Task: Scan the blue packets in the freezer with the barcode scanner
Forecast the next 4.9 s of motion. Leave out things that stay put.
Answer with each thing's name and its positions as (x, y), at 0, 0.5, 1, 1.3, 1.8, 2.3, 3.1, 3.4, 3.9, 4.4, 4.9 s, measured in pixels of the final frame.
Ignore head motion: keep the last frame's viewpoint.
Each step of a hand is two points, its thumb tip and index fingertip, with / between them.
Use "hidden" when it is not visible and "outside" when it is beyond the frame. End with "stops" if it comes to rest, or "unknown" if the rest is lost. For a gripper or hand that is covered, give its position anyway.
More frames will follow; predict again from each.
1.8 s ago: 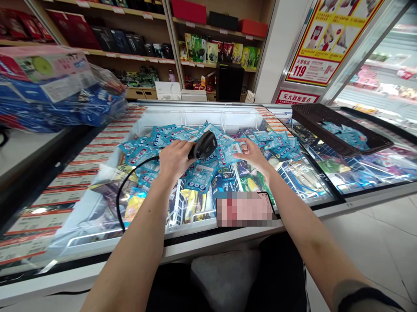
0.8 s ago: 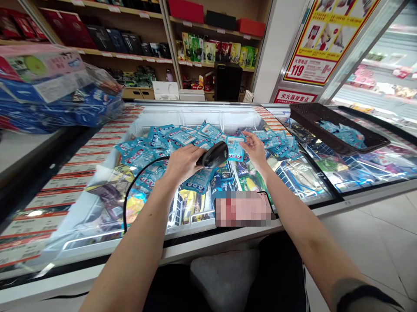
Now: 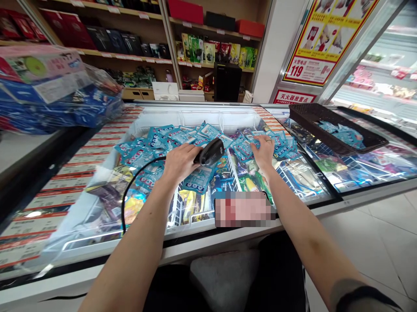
small blue packet: (225, 141) (225, 141) (225, 141) (225, 141) (228, 148) (231, 147) (231, 144) stops
right hand: (251, 141)/(253, 137) (238, 152)/(237, 148) (248, 150)/(243, 146) (240, 151)/(237, 143) (233, 151)/(233, 148) (232, 152)/(238, 146) (234, 153)/(237, 139) (238, 149)/(242, 134) (241, 146)/(243, 138) stops

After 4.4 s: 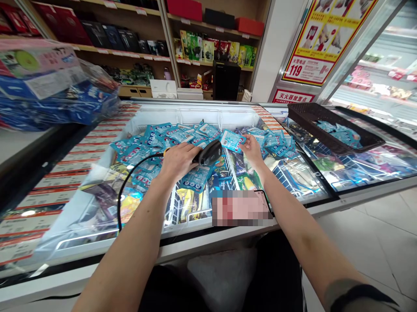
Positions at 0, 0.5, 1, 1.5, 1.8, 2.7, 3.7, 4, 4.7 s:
black corded barcode scanner: (209, 153) (210, 155) (200, 146) (190, 141) (187, 140) (200, 147) (207, 152) (207, 152) (204, 149)
small blue packet: (232, 141) (232, 141) (245, 140) (247, 143) (247, 143) hidden hidden hidden hidden
small blue packet: hidden hidden hidden (205, 152) (205, 152) (233, 140) (233, 140) (236, 139) (242, 142)
left hand: (199, 161)/(202, 151) (199, 161)/(202, 152) (190, 156)/(191, 146) (183, 152)/(182, 143) (179, 151)/(179, 143) (191, 156)/(192, 145) (198, 161)/(199, 150) (198, 161)/(199, 150) (195, 158)/(196, 148)
right hand: (239, 144)/(242, 137) (239, 144)/(242, 137) (254, 142)/(256, 133) (228, 155)/(223, 146) (219, 165)/(213, 161) (236, 147)/(239, 140) (239, 145)/(242, 138) (241, 143)/(245, 135) (241, 148)/(243, 140)

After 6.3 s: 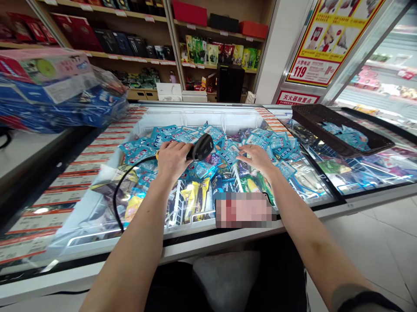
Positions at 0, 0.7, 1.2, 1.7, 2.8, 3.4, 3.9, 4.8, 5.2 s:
black corded barcode scanner: (201, 147) (212, 155) (214, 155) (215, 156) (220, 160) (216, 157) stops
small blue packet: (231, 153) (239, 147) (240, 142) (241, 148) (242, 145) (258, 139) hidden hidden hidden
left hand: (191, 157)/(194, 148) (201, 161)/(205, 152) (203, 163)/(206, 153) (204, 163)/(208, 154) (208, 166)/(212, 158) (205, 162)/(209, 155) stops
right hand: (237, 158)/(238, 154) (236, 154)/(242, 140) (247, 142)/(248, 135) (248, 142)/(246, 139) (251, 141)/(249, 137) (264, 138)/(262, 135) (243, 152)/(238, 149) (236, 152)/(242, 142) (247, 141)/(249, 140)

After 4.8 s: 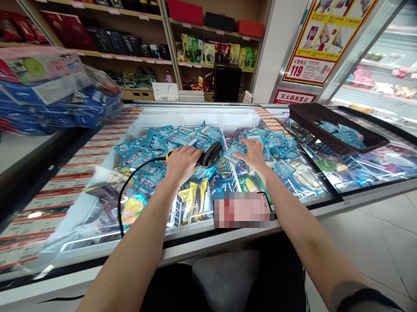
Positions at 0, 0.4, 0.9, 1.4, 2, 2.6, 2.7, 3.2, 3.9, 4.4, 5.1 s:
black corded barcode scanner: (210, 155) (212, 155) (214, 157) (215, 156) (215, 157) (213, 155) (212, 155) (210, 153) (204, 152) (196, 151) (192, 153)
small blue packet: (235, 152) (238, 150) (238, 141) (238, 141) (238, 140) (258, 139) (258, 140) hidden hidden hidden hidden
left hand: (201, 162)/(202, 154) (202, 162)/(204, 154) (203, 163)/(207, 154) (202, 164)/(207, 155) (203, 164)/(207, 155) (202, 162)/(204, 153) (202, 162)/(204, 153) (199, 162)/(202, 152) (192, 162)/(195, 151) (184, 162)/(188, 149) (180, 161)/(184, 152)
right hand: (234, 152)/(239, 141) (244, 141)/(246, 139) (248, 140)/(250, 133) (247, 140)/(248, 135) (247, 140)/(249, 134) (266, 139)/(266, 139) (260, 140)/(264, 140) (254, 145)/(256, 138) (223, 143)/(222, 135) (205, 131)/(206, 123) (202, 145)/(200, 135)

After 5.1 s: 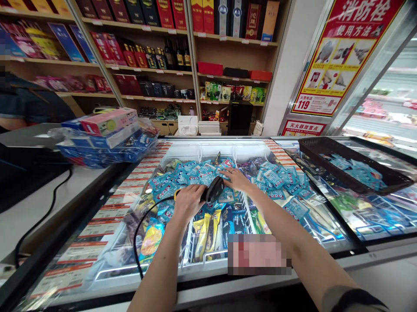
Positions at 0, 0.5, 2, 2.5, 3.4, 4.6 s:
black corded barcode scanner: (214, 190) (216, 194) (231, 187) (231, 187) (231, 188) (223, 184)
small blue packet: (225, 172) (238, 183) (251, 177) (250, 178) (250, 178) (271, 175)
left hand: (204, 197)/(207, 189) (206, 203)/(210, 192) (221, 196)/(225, 186) (221, 196)/(224, 186) (222, 197)/(225, 187) (215, 194)/(216, 184)
right hand: (222, 181)/(220, 171) (235, 191)/(237, 173) (258, 178)/(258, 176) (257, 179)/(257, 176) (258, 180)/(257, 176) (264, 178)/(275, 172)

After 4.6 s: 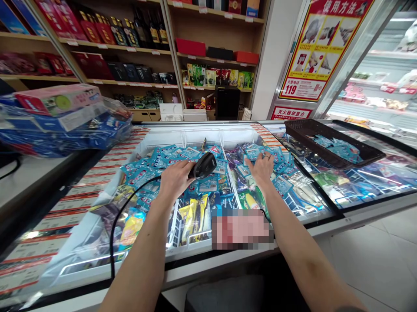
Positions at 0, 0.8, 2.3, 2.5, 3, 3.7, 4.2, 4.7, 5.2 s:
black corded barcode scanner: (203, 166) (201, 166) (209, 171) (210, 172) (210, 172) (208, 169) (204, 167) (200, 166) (191, 160)
small blue packet: (220, 168) (220, 168) (232, 159) (231, 160) (231, 161) (247, 152) (256, 153) stops
left hand: (194, 176)/(195, 166) (191, 177)/(193, 167) (200, 181)/(201, 171) (200, 180)/(202, 171) (200, 180)/(202, 171) (197, 179)/(199, 169) (194, 178)/(196, 167) (191, 177)/(192, 167) (183, 173)/(182, 164)
right hand: (247, 157)/(258, 152) (228, 172)/(225, 166) (239, 160)/(239, 157) (238, 161)/(238, 158) (237, 160)/(237, 158) (254, 154)/(255, 149) (255, 157)/(261, 151) (252, 159)/(257, 155) (225, 180)/(217, 168)

